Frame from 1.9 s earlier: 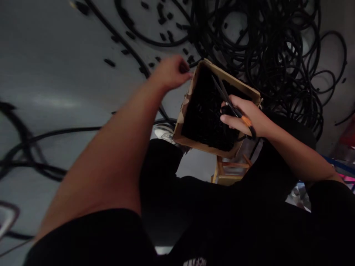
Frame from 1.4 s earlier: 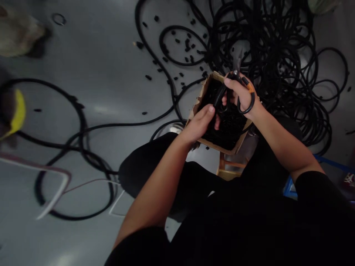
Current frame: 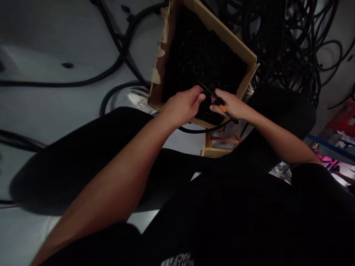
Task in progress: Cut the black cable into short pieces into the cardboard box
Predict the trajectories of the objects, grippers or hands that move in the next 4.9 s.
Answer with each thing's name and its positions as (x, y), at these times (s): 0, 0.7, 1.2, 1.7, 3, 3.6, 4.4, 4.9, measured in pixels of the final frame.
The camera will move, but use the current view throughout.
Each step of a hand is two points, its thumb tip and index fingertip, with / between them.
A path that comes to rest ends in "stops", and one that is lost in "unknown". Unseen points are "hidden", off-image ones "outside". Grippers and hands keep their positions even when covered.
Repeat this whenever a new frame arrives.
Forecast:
black scissors with orange trim: (219, 103) (220, 104) (221, 107) (221, 110) (228, 91) (222, 101) (223, 101) (217, 104)
long black cable: (194, 131) (189, 131) (185, 135) (186, 137) (203, 77) (189, 130) (191, 116) (191, 81)
left hand: (206, 96)/(202, 100) (210, 98)/(202, 106) (209, 94)/(200, 110) (215, 101)/(204, 113) (202, 79)/(194, 89) (209, 93)/(202, 89) (201, 80)/(199, 84) (185, 52)/(171, 66)
right hand: (210, 109)/(212, 103) (212, 110)/(215, 107) (215, 114)/(216, 111) (215, 115)/(215, 111) (215, 96)/(214, 90) (210, 105)/(217, 104) (213, 104)/(216, 102) (204, 112)/(207, 106)

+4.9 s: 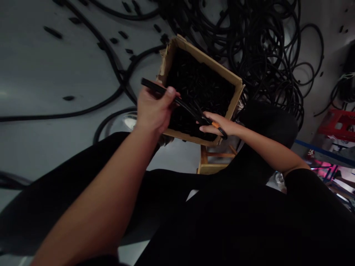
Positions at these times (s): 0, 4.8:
left hand: (177, 83)/(165, 94) (140, 69)/(123, 51)

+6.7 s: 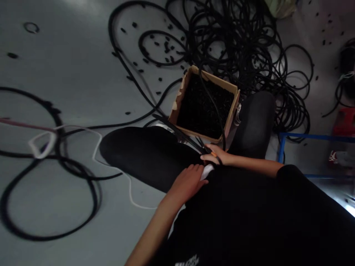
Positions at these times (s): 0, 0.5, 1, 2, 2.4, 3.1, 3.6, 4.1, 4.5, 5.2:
black scissors with orange trim: (209, 151) hidden hidden (204, 144) (222, 101) (207, 158) (204, 163) (224, 141) (214, 104) (213, 114)
long black cable: (186, 137) hidden hidden (187, 119) (180, 131) (182, 137) (188, 135) (184, 127) (186, 136) (187, 145)
white power bank: (206, 173) (203, 174) (202, 174) (196, 175) stops
left hand: (201, 179)/(200, 174) (208, 166)/(206, 166) (203, 167)/(206, 158) (181, 78)/(188, 89) (187, 89)/(190, 95) (190, 90)/(195, 95) (191, 81)/(192, 85) (193, 79)/(191, 86) (202, 101)/(202, 110) (205, 112)/(203, 114)

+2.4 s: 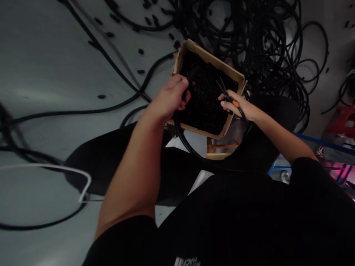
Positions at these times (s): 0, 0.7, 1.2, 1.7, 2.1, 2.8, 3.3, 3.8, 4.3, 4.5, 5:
black scissors with orange trim: (230, 99) (211, 163) (207, 167) (230, 145) (221, 102) (216, 110) (218, 112) (217, 108) stops
long black cable: (180, 133) (183, 141) (190, 140) (186, 133) (187, 139) (186, 145) (186, 143) (188, 143) (190, 139) stops
left hand: (188, 80)/(191, 89) (193, 84)/(199, 90) (196, 74)/(198, 81) (199, 73)/(197, 82) (206, 97)/(206, 107) (207, 107)/(204, 108) (204, 114)/(206, 114) (202, 110)/(202, 107) (204, 105)/(198, 104) (209, 104)/(199, 106) (204, 100)/(198, 105)
right hand: (218, 103)/(220, 100) (204, 176)/(204, 168) (205, 182)/(205, 173) (218, 148)/(220, 143) (207, 107)/(212, 103) (211, 114)/(215, 114) (213, 117)/(217, 117) (215, 114)/(216, 113) (204, 112)/(207, 111) (201, 109)/(208, 109) (208, 113)/(214, 108)

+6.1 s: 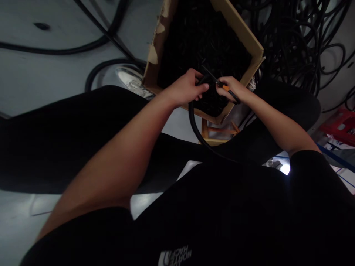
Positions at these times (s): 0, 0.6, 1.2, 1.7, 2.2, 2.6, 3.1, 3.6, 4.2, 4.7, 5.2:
black scissors with orange trim: (221, 84) (224, 85) (223, 85) (220, 86) (221, 84) (221, 87) (220, 86) (219, 88) (224, 76) (238, 48) (229, 62)
long black cable: (192, 120) (186, 120) (179, 119) (185, 118) (187, 118) (188, 115) (192, 115) (193, 119) (196, 110) (199, 109) (200, 120)
left hand: (212, 83)/(205, 85) (206, 79)/(204, 82) (203, 83)/(202, 85) (207, 82)/(201, 74) (209, 75)/(202, 73) (198, 76)/(201, 72) (216, 62)/(203, 64) (205, 76)/(203, 77) (210, 74)/(208, 72) (206, 60)/(200, 67) (214, 62)/(206, 75)
right hand: (212, 91)/(218, 90) (218, 93)/(221, 93) (214, 93)/(220, 92) (207, 94)/(210, 90) (209, 87)/(213, 88) (210, 92)/(213, 92) (205, 86)/(206, 87) (200, 90)/(210, 92) (208, 73)/(213, 79) (213, 36)/(217, 49) (209, 50)/(211, 58)

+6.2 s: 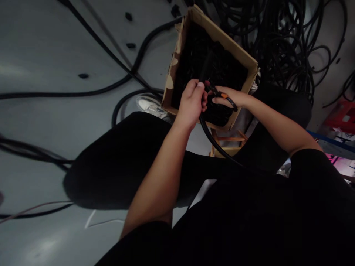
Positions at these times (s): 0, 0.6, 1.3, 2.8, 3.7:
black scissors with orange trim: (219, 94) (220, 87) (217, 98) (225, 79) (221, 93)
long black cable: (205, 128) (199, 135) (194, 142) (207, 126) (200, 130)
right hand: (208, 101)/(209, 98) (210, 92)/(209, 89) (208, 103)/(214, 103) (209, 80)/(214, 85) (210, 99)/(219, 99)

